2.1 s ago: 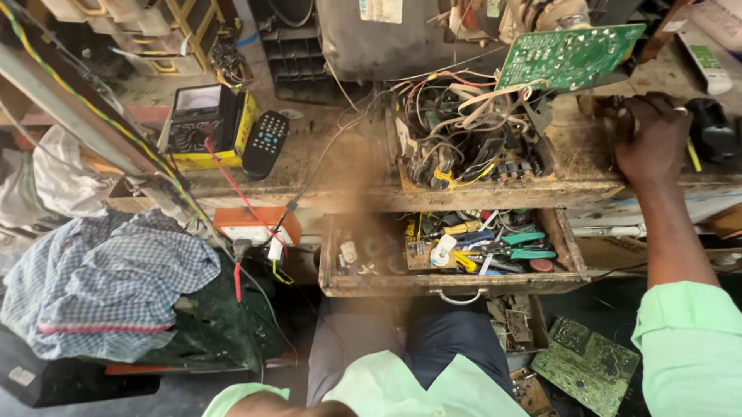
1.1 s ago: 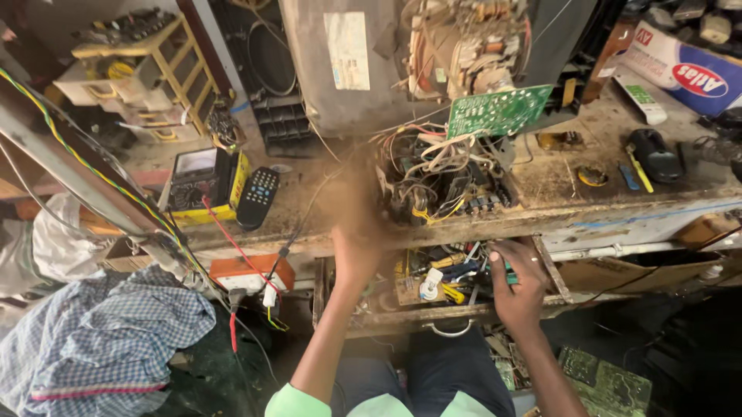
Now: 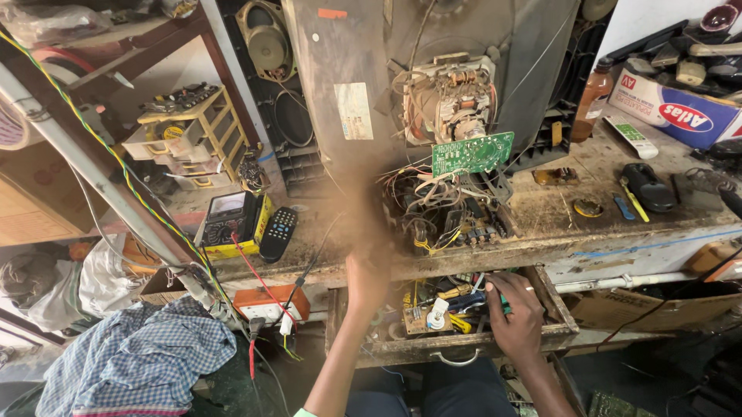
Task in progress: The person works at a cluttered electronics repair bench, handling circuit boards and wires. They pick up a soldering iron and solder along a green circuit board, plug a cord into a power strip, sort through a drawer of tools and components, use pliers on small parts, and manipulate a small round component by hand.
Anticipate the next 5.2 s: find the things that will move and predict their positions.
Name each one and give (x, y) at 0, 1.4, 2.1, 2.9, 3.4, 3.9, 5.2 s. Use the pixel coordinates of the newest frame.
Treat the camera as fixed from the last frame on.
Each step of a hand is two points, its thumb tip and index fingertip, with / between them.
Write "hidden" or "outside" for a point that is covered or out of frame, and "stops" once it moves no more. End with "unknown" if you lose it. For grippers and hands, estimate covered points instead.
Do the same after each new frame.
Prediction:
green solder wire spool: (370, 315) (370, 315) (370, 315) (370, 315) (370, 315) (390, 296) (563, 209)
black-handled soldering iron: (730, 200) hidden hidden hidden (732, 206) hidden (666, 220)
power plug with red tail and cord: (255, 329) (255, 329) (299, 360) (367, 407) hidden hidden hidden
left hand: (388, 245)/(387, 247) (392, 246)/(389, 243) (275, 299)/(265, 298) (372, 409)/(368, 387) (356, 329)/(369, 305) (396, 315)/(401, 297) (562, 218)/(557, 207)
right hand: (490, 285)/(492, 275) (488, 286)/(488, 278) (485, 287)/(485, 281) (611, 268)/(614, 259) outside (679, 290)/(686, 283) (677, 249)/(675, 242)

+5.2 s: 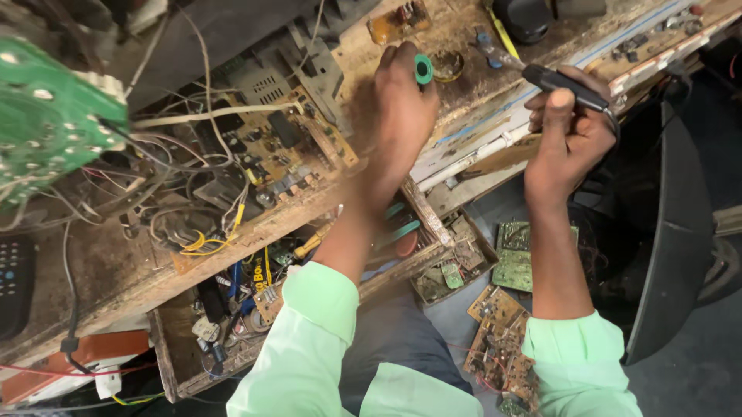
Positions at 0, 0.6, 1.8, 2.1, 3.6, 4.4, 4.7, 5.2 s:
green solder wire spool: (422, 70) (413, 68) outside outside outside outside outside outside
black-handled soldering iron: (545, 79) (544, 68) (388, 126) (360, 108) (343, 105) (344, 108) (338, 120) (343, 120)
left hand: (425, 84)/(414, 68) (424, 71)/(415, 67) outside outside outside outside outside outside
right hand: (563, 94)/(561, 79) (568, 77)/(557, 68) (471, 140)/(426, 148) (437, 120)/(407, 123) (419, 117)/(388, 121) (423, 123)/(386, 123) (408, 151)/(379, 127) (404, 148)/(390, 120)

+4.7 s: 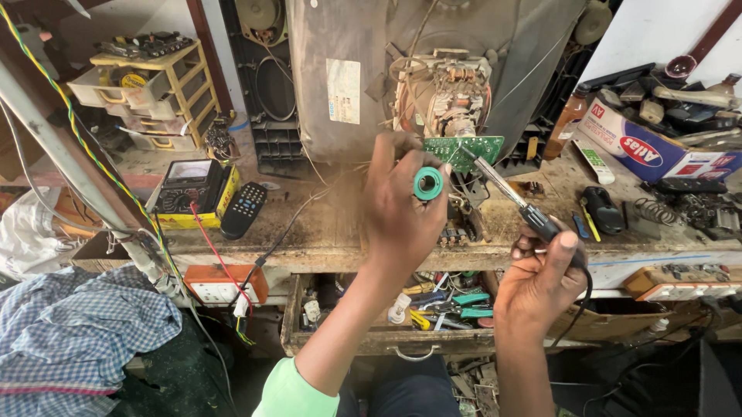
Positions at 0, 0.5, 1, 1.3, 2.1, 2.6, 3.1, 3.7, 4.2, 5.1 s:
green solder wire spool: (428, 183) (431, 181) (434, 178) (433, 177) (395, 198) (391, 201) (384, 202) (360, 228) (328, 292) (332, 308)
black-handled soldering iron: (533, 217) (532, 218) (532, 215) (536, 214) (529, 215) (530, 212) (541, 217) (559, 235) (618, 260) (715, 263)
left hand: (448, 169)/(431, 167) (453, 167)/(436, 164) (455, 162)/(438, 160) (454, 163)/(437, 160) (416, 185)/(402, 180) (411, 191)/(396, 183) (403, 193)/(390, 187) (383, 220)/(376, 215) (346, 295)/(338, 291) (337, 315)/(331, 294)
right hand: (571, 240)/(549, 229) (566, 240)/(554, 229) (568, 234)/(549, 220) (572, 232)/(554, 218) (567, 236)/(549, 222) (567, 233)/(549, 219) (580, 237)/(561, 224) (600, 257)/(574, 244) (654, 290)/(631, 285) (738, 276)/(723, 271)

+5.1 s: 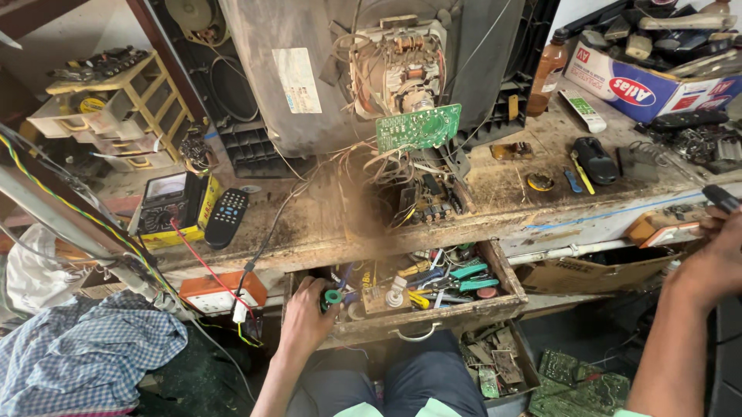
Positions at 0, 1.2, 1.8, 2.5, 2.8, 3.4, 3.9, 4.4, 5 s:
green solder wire spool: (332, 299) (339, 316) stops
power plug with red tail and cord: hidden hidden hidden hidden hidden (209, 318) (186, 321) (205, 323) (205, 323)
left hand: (337, 305)/(328, 286) (307, 401)/(306, 393) (373, 377)/(377, 367) (208, 322)/(205, 331) (209, 323)/(211, 329) (210, 316)/(200, 313) (200, 317)/(190, 315) (244, 319)/(234, 306) outside

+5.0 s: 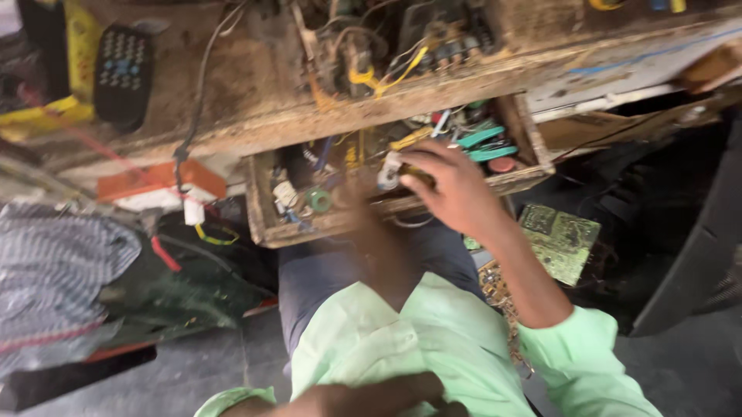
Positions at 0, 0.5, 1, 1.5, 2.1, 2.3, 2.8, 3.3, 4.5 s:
small brown circuit board with white socket: (383, 174) (440, 156) (532, 46) outside stops
left hand: (425, 405)/outside (419, 376)/(406, 383) (411, 330)/(406, 324) (356, 280)/(345, 258) (334, 258)/(319, 245) (310, 195)/(306, 181) (313, 165)/(310, 160) (305, 122)/(300, 112) (322, 80)/(318, 75)
right hand: (404, 182)/(399, 157) (473, 145)/(462, 129) unknown

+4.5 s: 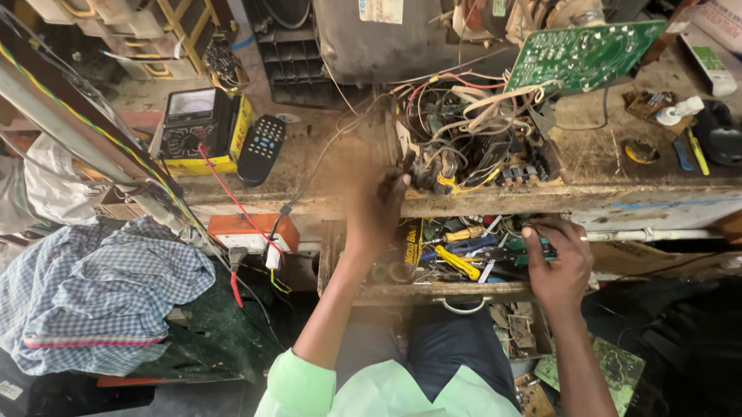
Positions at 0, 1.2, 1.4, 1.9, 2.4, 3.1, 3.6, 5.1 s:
left hand: (406, 180)/(402, 175) (368, 245)/(369, 240) (366, 247)/(367, 241) (363, 247)/(362, 239) (361, 247)/(358, 237) (362, 243)/(361, 239) (362, 244)/(360, 240) (413, 191)/(412, 182)

